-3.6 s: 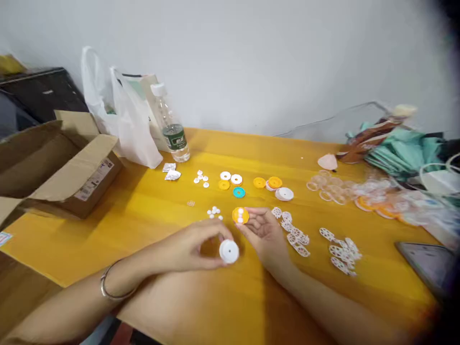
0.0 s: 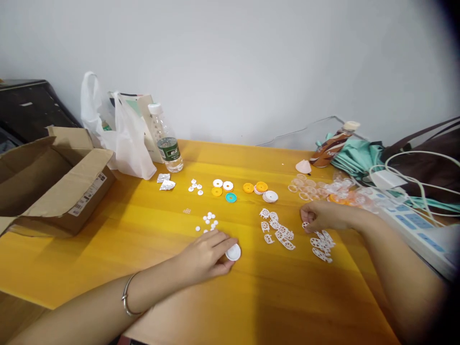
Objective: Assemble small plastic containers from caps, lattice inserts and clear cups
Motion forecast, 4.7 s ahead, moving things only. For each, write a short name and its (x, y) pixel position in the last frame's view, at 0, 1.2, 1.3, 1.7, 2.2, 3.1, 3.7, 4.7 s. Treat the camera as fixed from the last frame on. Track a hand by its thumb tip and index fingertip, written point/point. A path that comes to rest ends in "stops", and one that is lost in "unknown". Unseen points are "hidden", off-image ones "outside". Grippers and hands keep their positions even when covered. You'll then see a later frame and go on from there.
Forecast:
white lattice stem insert: (306, 225) (265, 198) (262, 201) (257, 196) (243, 212) (232, 223) stops
white lattice basket insert: (265, 227) (266, 230) (262, 224) (231, 212) (218, 202) (221, 207) (223, 210) (225, 212)
left hand: (230, 259)/(240, 244) (262, 227)/(263, 228) (257, 224)/(261, 224) (232, 216)/(234, 209) (220, 206)/(222, 198) (221, 210)/(225, 203) (223, 214)/(224, 206) (224, 216)/(227, 210)
right hand: (302, 215)/(314, 220) (269, 196)/(265, 193) (266, 199)/(260, 195) (263, 202)/(261, 198) (244, 219)/(252, 214) (238, 225)/(238, 221) (237, 225)/(238, 220) (235, 228)/(237, 222)

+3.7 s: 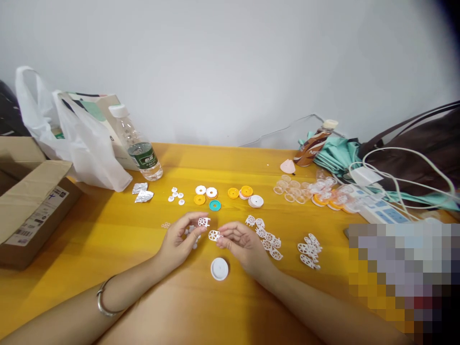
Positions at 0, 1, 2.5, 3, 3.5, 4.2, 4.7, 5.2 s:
white lattice stem insert: (214, 235) (214, 236) (217, 236) (213, 238) (214, 245) (222, 245) stops
white lattice basket insert: (204, 222) (206, 225) (212, 236) (208, 237) (208, 244) (221, 244) stops
left hand: (203, 226)/(205, 217) (205, 229)/(208, 221) (210, 240)/(220, 230) (209, 239)/(220, 234) (208, 244)/(223, 241) (219, 248)/(220, 246) (218, 247)/(218, 245) (220, 251)/(219, 251)
right hand: (218, 239)/(220, 232) (216, 243)/(220, 234) (218, 242)/(222, 229) (217, 241)/(219, 227) (219, 251)/(223, 237) (226, 251)/(231, 243) (225, 252)/(226, 254) (225, 251)/(224, 253)

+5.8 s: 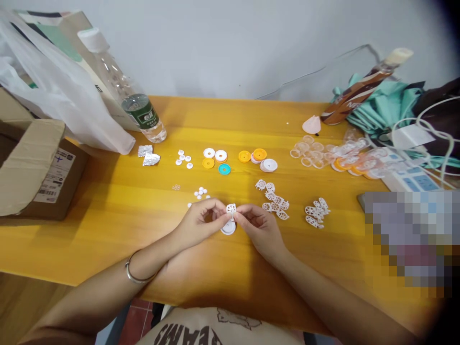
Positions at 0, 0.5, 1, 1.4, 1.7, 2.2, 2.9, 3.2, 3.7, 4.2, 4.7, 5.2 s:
white lattice stem insert: (231, 209) (231, 212) (228, 211) (236, 204) (240, 205) (239, 206) (238, 207) (239, 205) (237, 205) (233, 207) (230, 212) (231, 212)
white lattice basket insert: (230, 208) (230, 211) (227, 210) (235, 203) (240, 204) (238, 205) (237, 206) (238, 204) (237, 205) (232, 206) hidden hidden
white lattice basket insert: (261, 184) (261, 184) (261, 184) (261, 184) (261, 184) (263, 186) (257, 178) (219, 192) (225, 195) (223, 197) (228, 209) (228, 210)
left hand: (231, 216)/(227, 218) (225, 214)/(229, 213) (230, 212)/(235, 210) (234, 190)/(238, 187) (260, 180)/(264, 178) (266, 182)/(264, 182) (256, 176)/(257, 173) (218, 190)/(222, 188) (224, 198)/(224, 192) (223, 205)/(223, 192) (229, 217)/(236, 205) (228, 213)/(238, 210)
right hand: (234, 214)/(234, 218) (234, 218)/(234, 220) (232, 218)/(233, 211) (238, 213)/(243, 202) (240, 213)/(246, 202) (243, 211)/(246, 203) (243, 213)/(245, 204) (243, 210)/(247, 203) (242, 211)/(245, 203) (239, 214)/(243, 206) (237, 219)/(245, 213) (237, 217)/(248, 211)

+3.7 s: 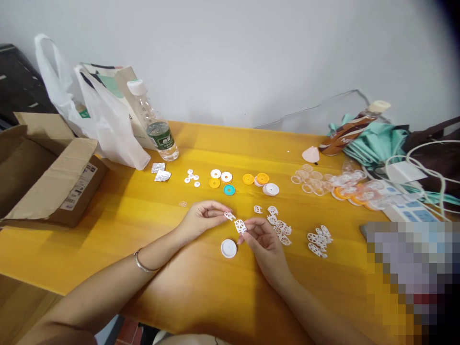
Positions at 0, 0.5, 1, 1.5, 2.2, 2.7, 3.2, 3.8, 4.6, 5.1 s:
white round cap: (229, 248) (229, 248) (229, 248) (229, 248) (229, 248) (229, 248) (237, 236) (241, 226) (241, 228) (261, 225)
white lattice stem insert: (240, 226) (236, 228) (233, 232) (234, 232) (240, 227) (239, 225) (229, 214) (236, 216) (241, 224) (261, 224)
white lattice basket insert: (229, 216) (227, 217) (231, 230) (231, 230) (239, 225) (237, 223) (228, 213) (236, 215) (240, 223) hidden
left hand: (228, 218)/(228, 212) (227, 225)/(227, 212) (232, 237)/(240, 226) (232, 233)/(241, 231) (241, 226)/(242, 221) (242, 223)/(240, 221) (231, 215)/(230, 210) (236, 221)/(237, 214) (241, 226)/(242, 221) (269, 190)/(269, 185)
right hand: (244, 232)/(248, 225) (242, 235)/(246, 228) (240, 240)/(248, 234) (240, 238)/(250, 233) (245, 231)/(254, 230) (243, 233)/(250, 230) (233, 242)/(237, 230) (236, 237)/(237, 220) (236, 238)/(237, 222) (252, 232)/(259, 218)

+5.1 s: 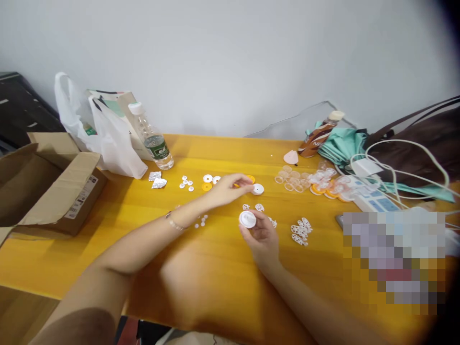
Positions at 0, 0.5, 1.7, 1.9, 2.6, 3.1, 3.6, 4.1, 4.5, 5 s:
white round cap: (247, 219) (245, 222) (230, 226) (231, 226) (232, 229) stops
white lattice stem insert: (247, 218) (244, 221) (230, 224) stops
clear plastic cup: hidden (283, 174) (220, 209) (227, 217) (231, 221) stops
left hand: (252, 188)/(253, 185) (287, 180)/(284, 172) (221, 219)/(224, 202) (226, 224)/(230, 208) (227, 225)/(232, 210) (231, 229)/(231, 220) (229, 222)/(233, 214) (232, 227)/(224, 223) (229, 221)/(228, 217) (233, 226)/(224, 221)
right hand: (239, 225)/(246, 213) (238, 230)/(242, 214) (227, 234)/(223, 221) (227, 234)/(223, 223) (228, 236)/(226, 229) (225, 238)/(225, 227) (232, 234)/(232, 239) (226, 238)/(224, 232) (230, 233)/(230, 237) (227, 236)/(226, 233)

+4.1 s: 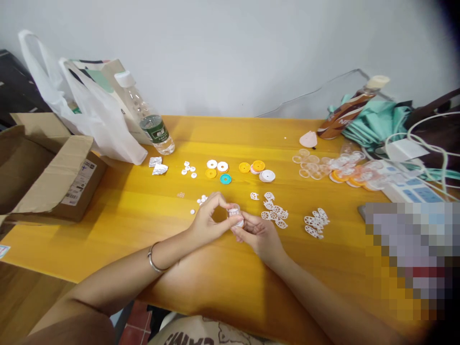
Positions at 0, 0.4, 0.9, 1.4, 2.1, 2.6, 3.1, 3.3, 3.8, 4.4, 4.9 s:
white round cap: (238, 221) (239, 221) (239, 222) (238, 226) (239, 223) (240, 225) (239, 231) (242, 230) (239, 224) (239, 224) (238, 228)
left hand: (239, 218)/(229, 213) (235, 212)/(233, 207) (239, 216)/(230, 211) (235, 216)/(235, 204) (242, 222)/(234, 207) (234, 215)/(243, 203) (236, 213)/(242, 208) (235, 213)/(243, 206) (238, 218)/(232, 211) (237, 216)/(232, 212) (233, 211)/(237, 208)
right hand: (231, 229)/(229, 222) (235, 224)/(236, 227) (233, 227)/(232, 224) (239, 224)/(239, 231) (232, 229)/(235, 230) (239, 226)/(239, 233) (238, 226)/(236, 236) (242, 224)/(236, 236) (232, 228)/(231, 224) (232, 227)/(230, 223) (239, 227)/(238, 235)

